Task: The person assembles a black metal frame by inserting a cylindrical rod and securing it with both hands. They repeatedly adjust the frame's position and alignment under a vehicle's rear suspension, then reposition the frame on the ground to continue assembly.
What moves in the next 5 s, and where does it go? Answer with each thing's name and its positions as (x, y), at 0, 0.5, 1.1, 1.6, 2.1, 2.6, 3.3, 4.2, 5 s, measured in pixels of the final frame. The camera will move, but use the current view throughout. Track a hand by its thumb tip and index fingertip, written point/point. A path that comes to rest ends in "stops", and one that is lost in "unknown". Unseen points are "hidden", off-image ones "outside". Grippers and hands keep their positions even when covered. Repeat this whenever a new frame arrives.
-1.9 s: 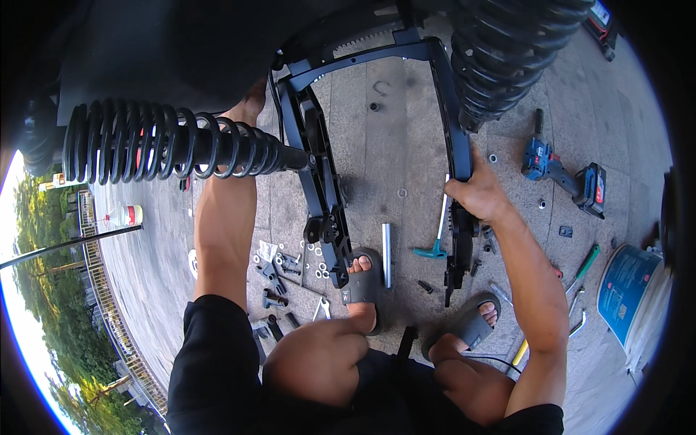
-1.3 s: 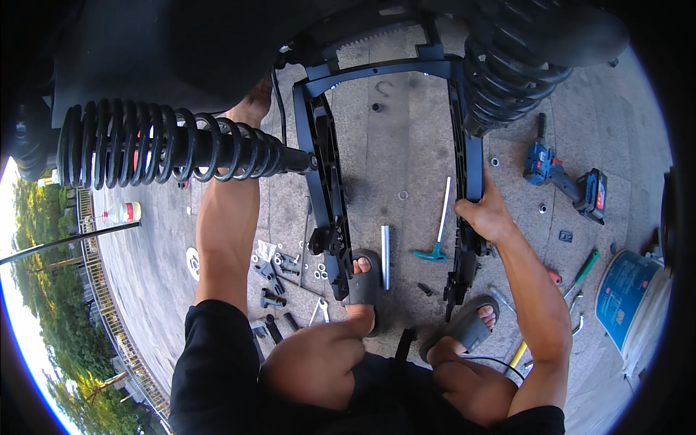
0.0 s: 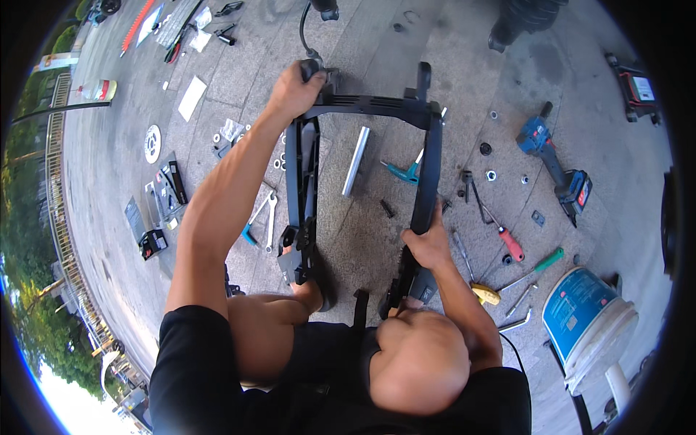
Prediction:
black metal swingarm frame: (370, 105) (344, 116) (315, 148) (307, 149) (297, 155) (305, 152) (307, 150) (306, 149) (315, 150)
silver cylindrical rod: (355, 161) (355, 161) (355, 161) (455, 25) (266, 115) (279, 116) (283, 107) (288, 110) (293, 111)
left hand: (324, 74)/(306, 72) (264, 91)/(254, 81) (248, 125)/(236, 100) (257, 134)/(240, 96) (250, 137)/(234, 101) (252, 131)/(237, 89) (252, 130)/(237, 89) (254, 126)/(233, 92) (259, 130)/(235, 94)
right hand: (406, 232)/(435, 194) (407, 238)/(430, 198) (377, 156)/(372, 136) (496, 66)/(481, 28) (312, 116)/(290, 92) (310, 125)/(303, 97) (306, 120)/(318, 90) (325, 123)/(336, 99) (338, 123)/(337, 101)

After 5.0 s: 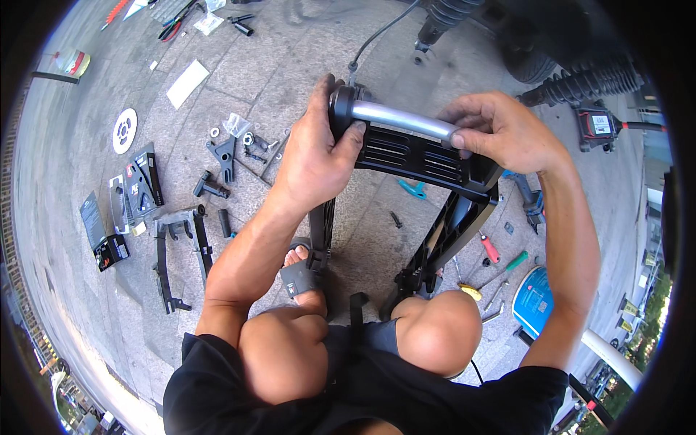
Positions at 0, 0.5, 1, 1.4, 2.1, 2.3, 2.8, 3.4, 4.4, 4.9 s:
silver cylindrical rod: (408, 121) (410, 121) (411, 121) (412, 121) (422, 126) (423, 126) (423, 125) (417, 127) (424, 123) (423, 122)
left hand: (356, 128)/(330, 83) (355, 129)/(342, 91) (357, 123)/(342, 84) (358, 123)/(341, 84) (353, 122)/(340, 88) (353, 123)/(340, 88) (354, 122)/(340, 88) (342, 122)/(321, 102) (356, 132)/(334, 111) (355, 129)/(333, 106)
right hand: (455, 143)/(441, 124) (461, 144)/(446, 125) (457, 143)/(443, 122) (458, 144)/(446, 118) (474, 158)/(466, 131) (480, 160)/(478, 138) (479, 162)/(479, 137) (466, 176)/(492, 157) (474, 182)/(494, 152) (470, 182)/(499, 151)

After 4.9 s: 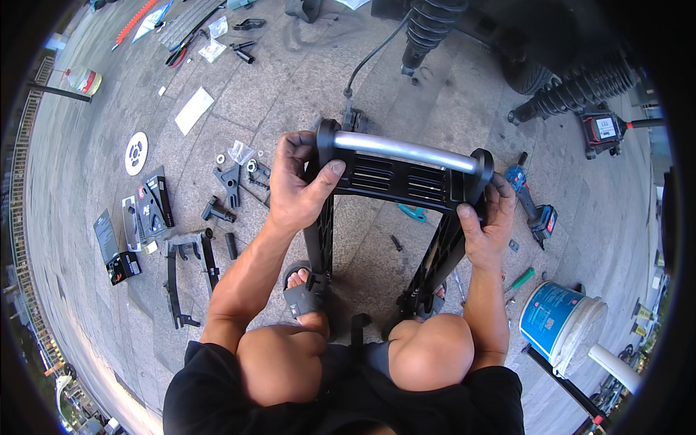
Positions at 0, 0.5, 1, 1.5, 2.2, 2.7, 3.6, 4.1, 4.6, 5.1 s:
black metal swingarm frame: (400, 178) (399, 179) (384, 171) (413, 183) (417, 194) (424, 203) (419, 205) stops
silver cylindrical rod: (407, 150) (405, 151) (389, 140) (422, 152) (432, 167) (438, 175) stops
left hand: (340, 162)/(319, 140) (337, 162)/(318, 139) (334, 152)/(315, 134) (352, 164)/(330, 144) (364, 189)/(337, 161) (369, 199)/(341, 169) (362, 198)/(334, 173) (359, 197)/(330, 169) (362, 201)/(330, 164) (361, 199)/(336, 160)
right hand: (458, 207)/(489, 172) (453, 253)/(455, 238) (409, 255)/(411, 246) (429, 261)/(427, 245) (518, 208)/(523, 177) (517, 228)/(520, 208) (506, 231)/(519, 209) (501, 231)/(515, 206) (508, 231)/(517, 203) (510, 229)/(521, 194)

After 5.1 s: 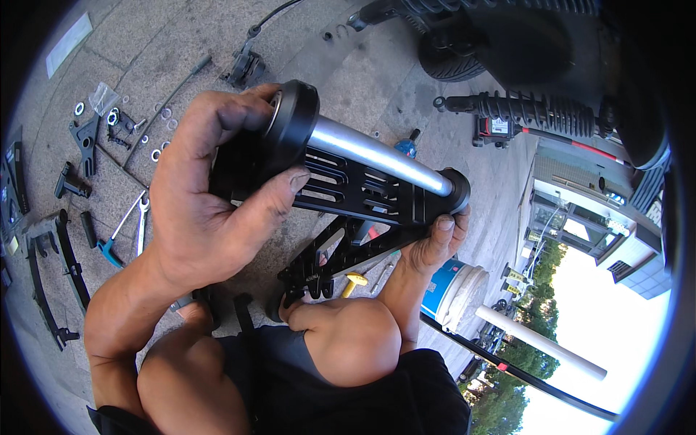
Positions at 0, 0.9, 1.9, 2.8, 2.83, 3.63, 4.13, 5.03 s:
silver cylindrical rod: (381, 156) (377, 156) (372, 160) (367, 158) (366, 159) (364, 161) (366, 160) (384, 171)
left hand: (292, 183)/(264, 119) (297, 173)/(263, 115) (273, 169)/(244, 115) (266, 164)/(239, 111) (266, 164)/(240, 112) (265, 163)/(243, 107) (275, 162)/(250, 114) (302, 175)/(281, 113)
right hand: (443, 222)/(451, 185) (420, 197)/(446, 188) (426, 221)/(445, 194) (418, 215)/(440, 191) (420, 216)/(441, 190) (413, 214)/(442, 187) (410, 213)/(440, 190) (460, 221)/(454, 189)

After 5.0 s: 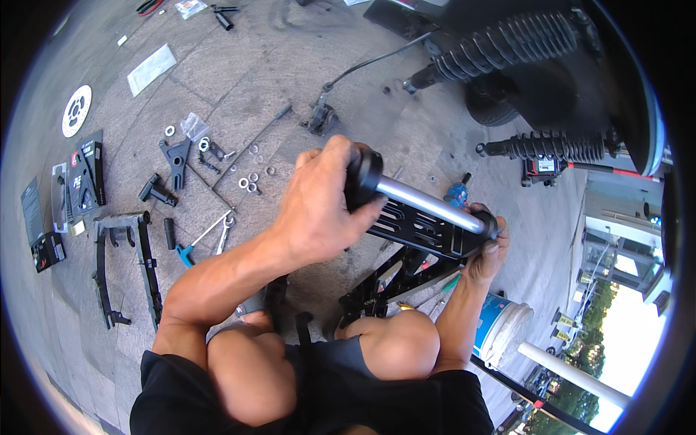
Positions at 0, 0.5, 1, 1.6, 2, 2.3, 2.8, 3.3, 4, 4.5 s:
black metal swingarm frame: (411, 225) (412, 239) (415, 236) (411, 233) (411, 233) (410, 234) (412, 229) (391, 219) (377, 199) (396, 207)
silver cylindrical rod: (431, 204) (430, 218) (428, 211) (418, 207) (419, 206) (417, 208) (420, 204) (397, 194) (383, 168) (390, 168)
left hand: (374, 205)/(361, 161) (371, 208)/(358, 173) (375, 205)/(347, 176) (357, 201)/(334, 165) (369, 203)/(342, 158) (366, 210)/(361, 165) (364, 205)/(358, 163) (361, 195)/(348, 156) (353, 176)/(339, 132) (377, 170)/(372, 127)
right hand: (491, 245)/(488, 221) (496, 231)/(473, 215) (466, 243)/(444, 210) (456, 240)/(434, 203) (451, 236)/(430, 203) (453, 238)/(429, 203) (468, 256)/(459, 188) (448, 239)/(452, 214) (398, 245)/(393, 243) (323, 325)/(315, 319)

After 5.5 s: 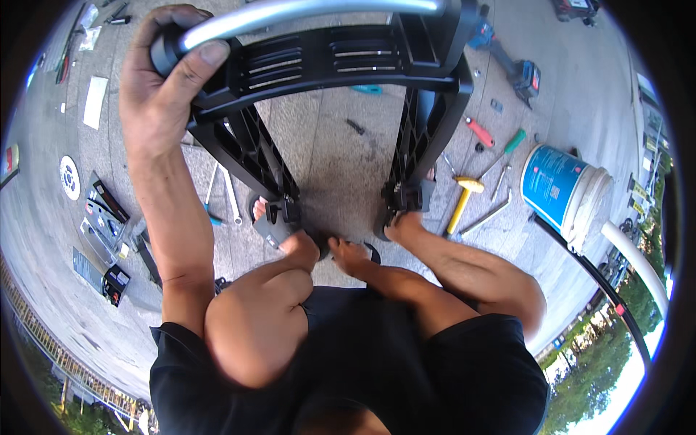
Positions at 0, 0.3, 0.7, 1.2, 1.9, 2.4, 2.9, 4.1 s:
black metal swingarm frame: (318, 57) (318, 63) (310, 54) (287, 55) (313, 47) (325, 42) stops
silver cylindrical rod: (310, 7) (323, 11) (301, 16) (264, 23) (294, 10) (305, 5) (309, 2) (321, 6)
small metal ring bushing: (336, 249) (336, 251) (403, 210) (416, 6) (430, 11) (456, 14) (459, 16) hidden
left hand: (219, 51)/(196, 18) (213, 62)/(192, 24) (222, 52)/(199, 31) (212, 52)/(190, 34) (237, 34)/(208, 15) (251, 23)/(222, 3) (256, 21)/(223, 2) outside
right hand: (380, 223)/(384, 224) (341, 267)/(340, 262) (422, 219)/(404, 200) (426, 10)/outside (436, 13)/outside (462, 33)/(469, 7) (459, 33)/outside (387, 183)/(407, 132)

